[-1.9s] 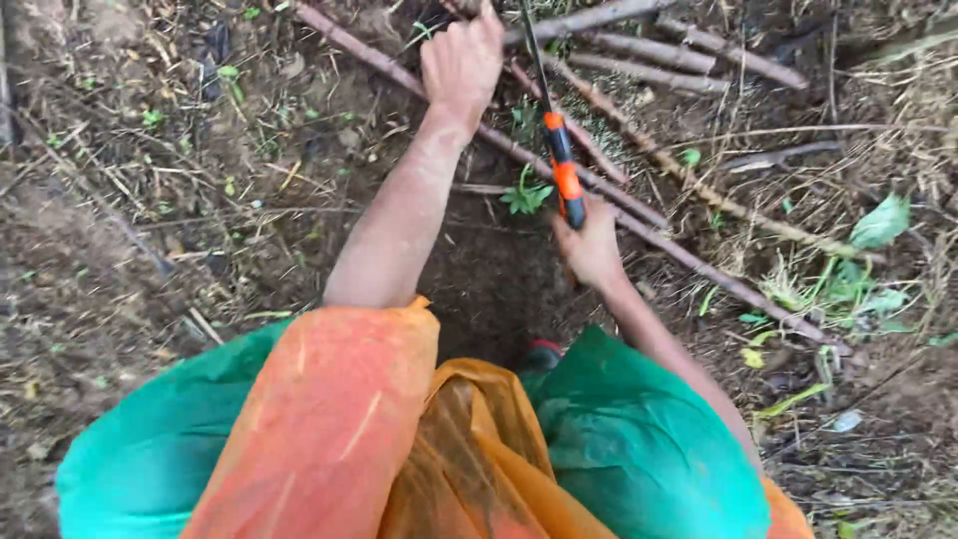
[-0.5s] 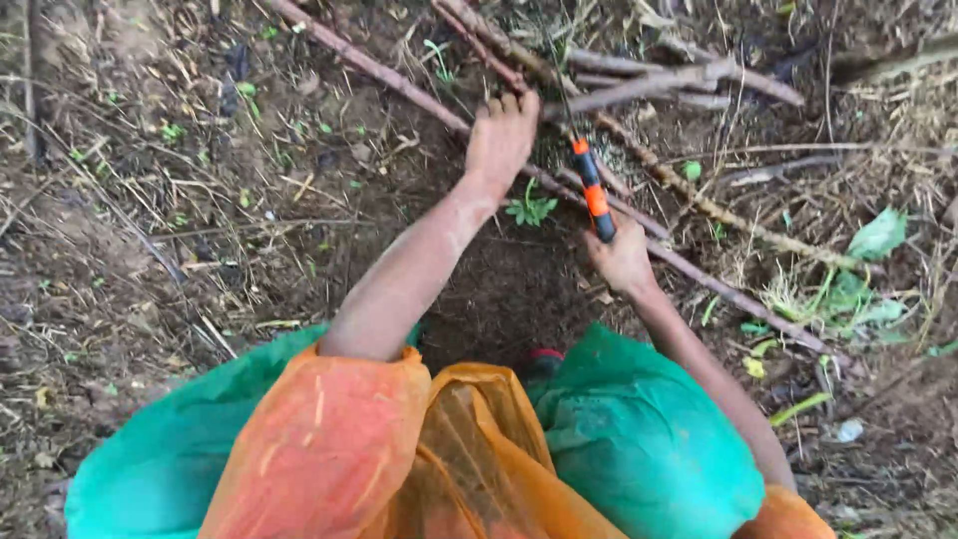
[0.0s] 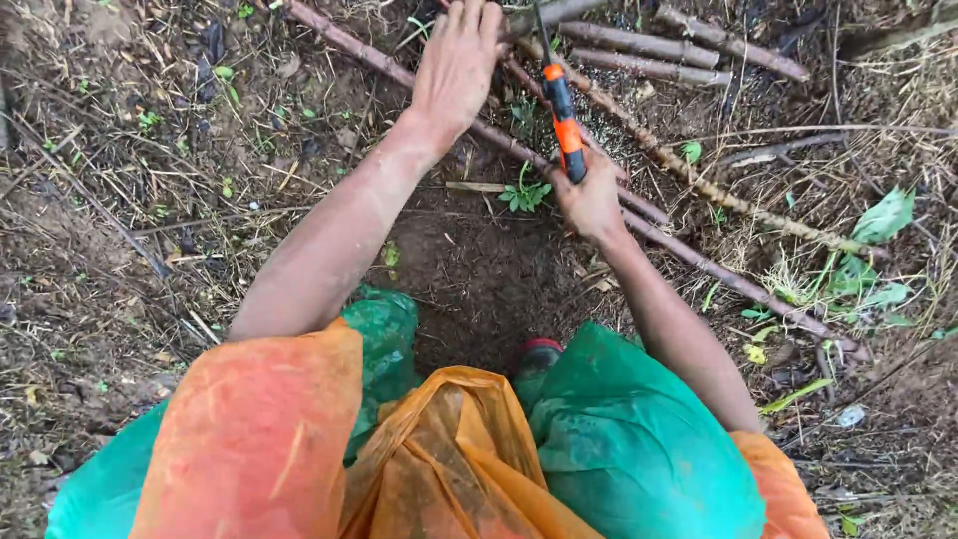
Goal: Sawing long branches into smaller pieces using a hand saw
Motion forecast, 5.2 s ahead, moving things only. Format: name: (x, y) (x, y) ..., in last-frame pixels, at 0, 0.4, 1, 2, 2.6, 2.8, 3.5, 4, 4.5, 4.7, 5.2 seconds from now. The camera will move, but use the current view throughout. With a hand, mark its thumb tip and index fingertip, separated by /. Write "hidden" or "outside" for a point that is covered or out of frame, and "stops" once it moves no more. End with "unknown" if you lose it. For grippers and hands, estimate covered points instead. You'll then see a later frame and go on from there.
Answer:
orange and black hand saw: (552, 72) (559, 110) (551, 76) (586, 151) (570, 157) (575, 167) (571, 133) (549, 113) (565, 120) (559, 97) (582, 133)
grey-brown branch section: (539, 16) (538, 32) (518, 24) (548, 24) (538, 25) (538, 36) (549, 29) (576, 62) (550, 35) (555, 49) (569, 34)
left hand: (491, 44)/(494, 23) (475, 40)/(470, 25) (476, 44)/(475, 8) (478, 50)/(481, 17) (501, 61)/(484, 42) (492, 73)/(481, 60) (461, 58)/(467, 16) (514, 100)/(504, 98) (483, 48)/(490, 38) (486, 63)/(499, 52) (492, 52)/(501, 49)
right hand: (553, 180)/(554, 169) (562, 206)/(571, 202) (572, 190)/(579, 188) (581, 229)/(588, 232) (569, 245)/(574, 247) (573, 250)/(584, 255) (572, 218)/(568, 217) (554, 206)/(566, 207) (567, 218)/(570, 213) (566, 201)/(568, 197) (583, 230)/(590, 237)

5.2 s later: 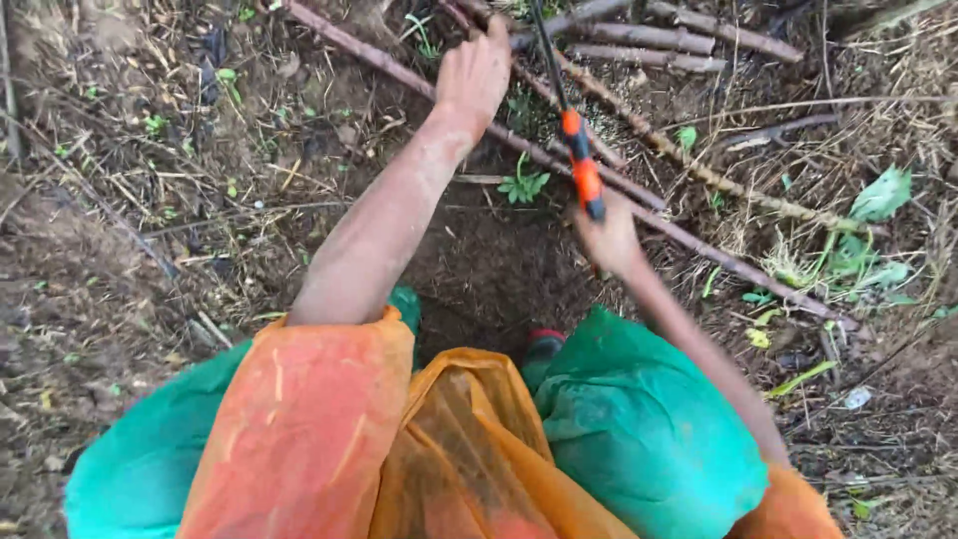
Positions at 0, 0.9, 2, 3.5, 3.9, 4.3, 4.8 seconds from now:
orange and black hand saw: (570, 123) (546, 132) (563, 134) (535, 101) (543, 123) (546, 147) (552, 118)
grey-brown branch section: (554, 27) (486, 9) (488, 11) (495, 13) (523, 8) (508, 12) (492, 20)
left hand: (479, 47)/(488, 44) (476, 39)/(469, 23) (485, 33)/outside outside/(461, 30) outside/(458, 42) (456, 4)/(464, 52) (448, 9)/(451, 53)
right hand: (575, 219)/(582, 226) (551, 217)/(568, 221) (575, 228)/(587, 228) (557, 176)/(549, 182) (556, 190)/(549, 196) (565, 201)/(558, 209) (563, 198)/(555, 198)

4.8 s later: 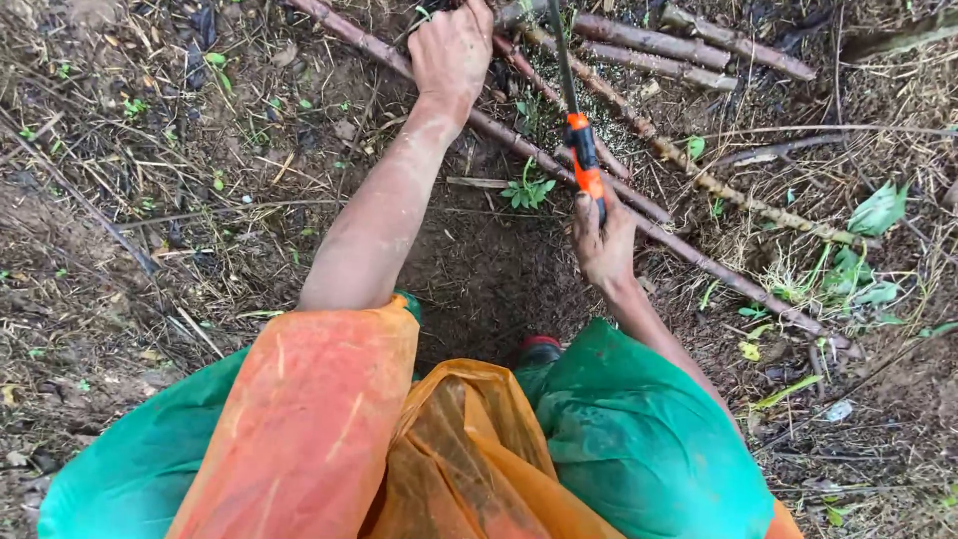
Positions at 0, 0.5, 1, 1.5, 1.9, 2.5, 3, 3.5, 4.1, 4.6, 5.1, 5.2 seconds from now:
orange and black hand saw: (576, 121) (568, 113) (557, 102) (536, 61) (556, 100) (565, 112) (562, 84) (592, 130) (593, 138) (591, 132) (567, 97) (568, 137)
grey-brown branch section: (516, 12) (531, 11) (577, 59) (507, 8) (519, 16) (519, 1) (540, 6) outside (516, 9) (529, 1) (519, 7) outside
left hand: outside/(471, 44) outside/(481, 48) (499, 43)/(497, 91) (463, 11)/(471, 34) (501, 31)/(479, 32) outside/(475, 38) outside/(485, 48) outside/(481, 1) outside/(480, 9) outside/(477, 33) outside/(477, 28) outside/(480, 45)
right hand: (584, 206)/(573, 204) (580, 183)/(568, 191) (571, 174)/(566, 162) (558, 147)/(542, 142) (566, 182)/(562, 184) (581, 186)/(571, 189) (582, 150)/(573, 170) (605, 199)/(601, 222) (601, 200)/(597, 220) (590, 191)/(592, 216) (579, 166)/(572, 184) (582, 184)/(579, 206)

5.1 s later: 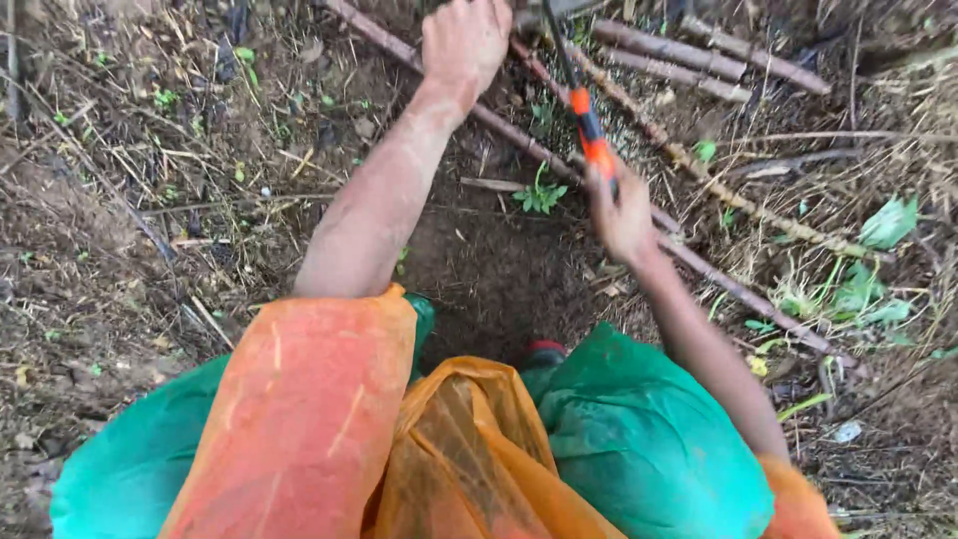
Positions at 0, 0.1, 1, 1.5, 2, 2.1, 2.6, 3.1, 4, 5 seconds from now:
orange and black hand saw: (579, 102) (580, 142) (624, 126) (668, 54) (617, 76) (606, 70) (603, 51) (720, 84) (772, 256) (770, 253)
grey-brown branch section: (536, 15) (559, 8) (509, 18) (608, 80) (565, 117) (550, 109) (515, 104) (613, 77) hidden (557, 29)
bunch of short cut sticks: (696, 58) (696, 58) (696, 58) (696, 58) (696, 58) (696, 58) (696, 58) (696, 58) (696, 58) (674, 57)
left hand: outside/(494, 35) (497, 0)/(496, 51) (477, 21)/(499, 67) (581, 141)/(578, 132) (557, 127)/(548, 43) (538, 119)/(527, 51) (534, 126)/(486, 75) (512, 72)/(497, 18) (639, 73)/(651, 36) (583, 26)/outside
right hand: (590, 170)/(582, 189) (593, 188)/(589, 210) (603, 199)/(597, 187) (600, 135)/(613, 124) (599, 204)/(600, 176) (612, 194)/(610, 172) (593, 156)/(625, 133) (681, 112)/(696, 103) (707, 299)/(742, 300) (653, 104)/(690, 26)

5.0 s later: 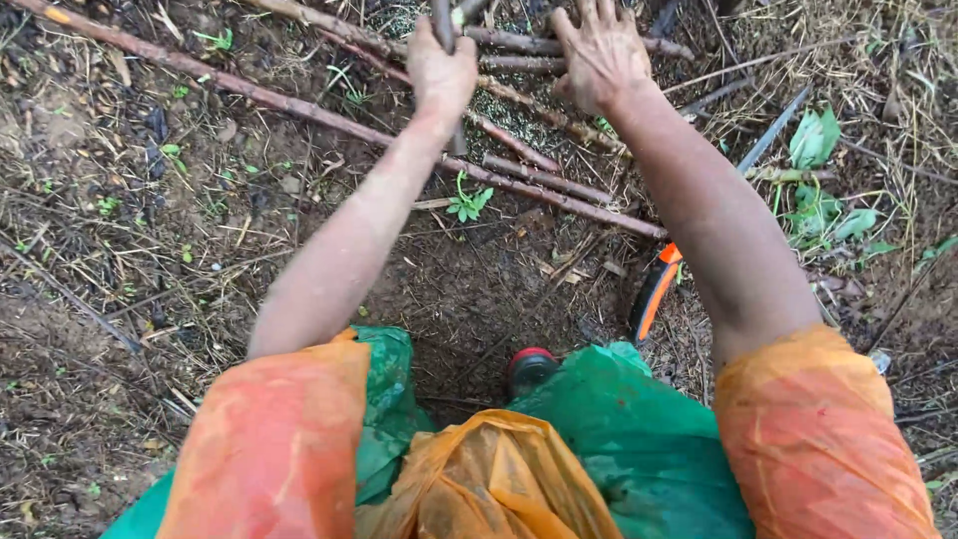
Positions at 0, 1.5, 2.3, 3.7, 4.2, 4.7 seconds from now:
grey-brown branch section: (446, 52) outside hidden hidden hidden hidden
bunch of short cut sticks: (557, 46) (615, 0) (561, 132) stops
left hand: (466, 42)/(448, 21) (604, 13)/outside (423, 100)/(403, 82) (374, 171)/(378, 142) (339, 187)/(335, 150) (334, 189)/(333, 155)
right hand: (555, 93)/(561, 17) outside (611, 121)/(581, 123) unknown

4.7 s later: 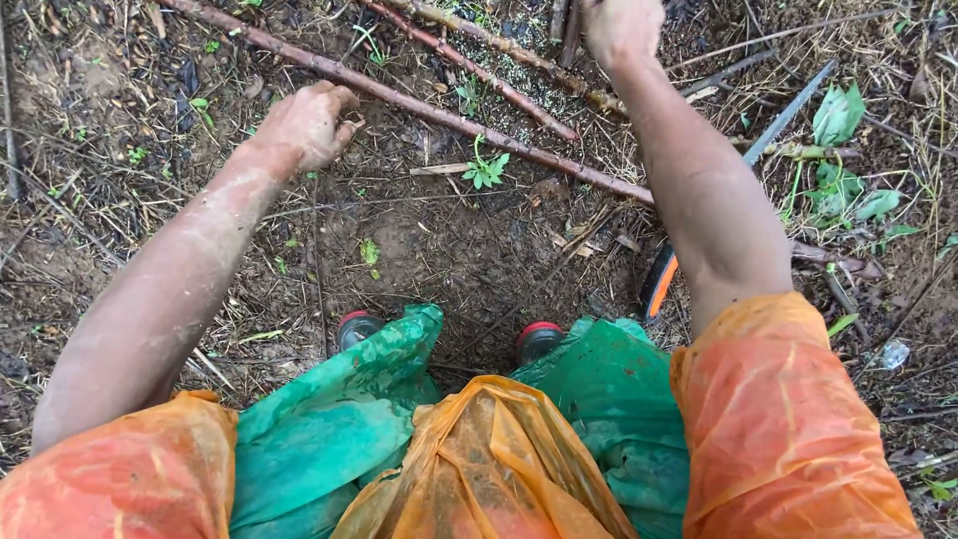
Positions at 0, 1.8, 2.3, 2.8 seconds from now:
left hand: (353, 131)/(353, 100) (327, 131)/(331, 109) (367, 133)/(356, 85) (85, 261)/(65, 255)

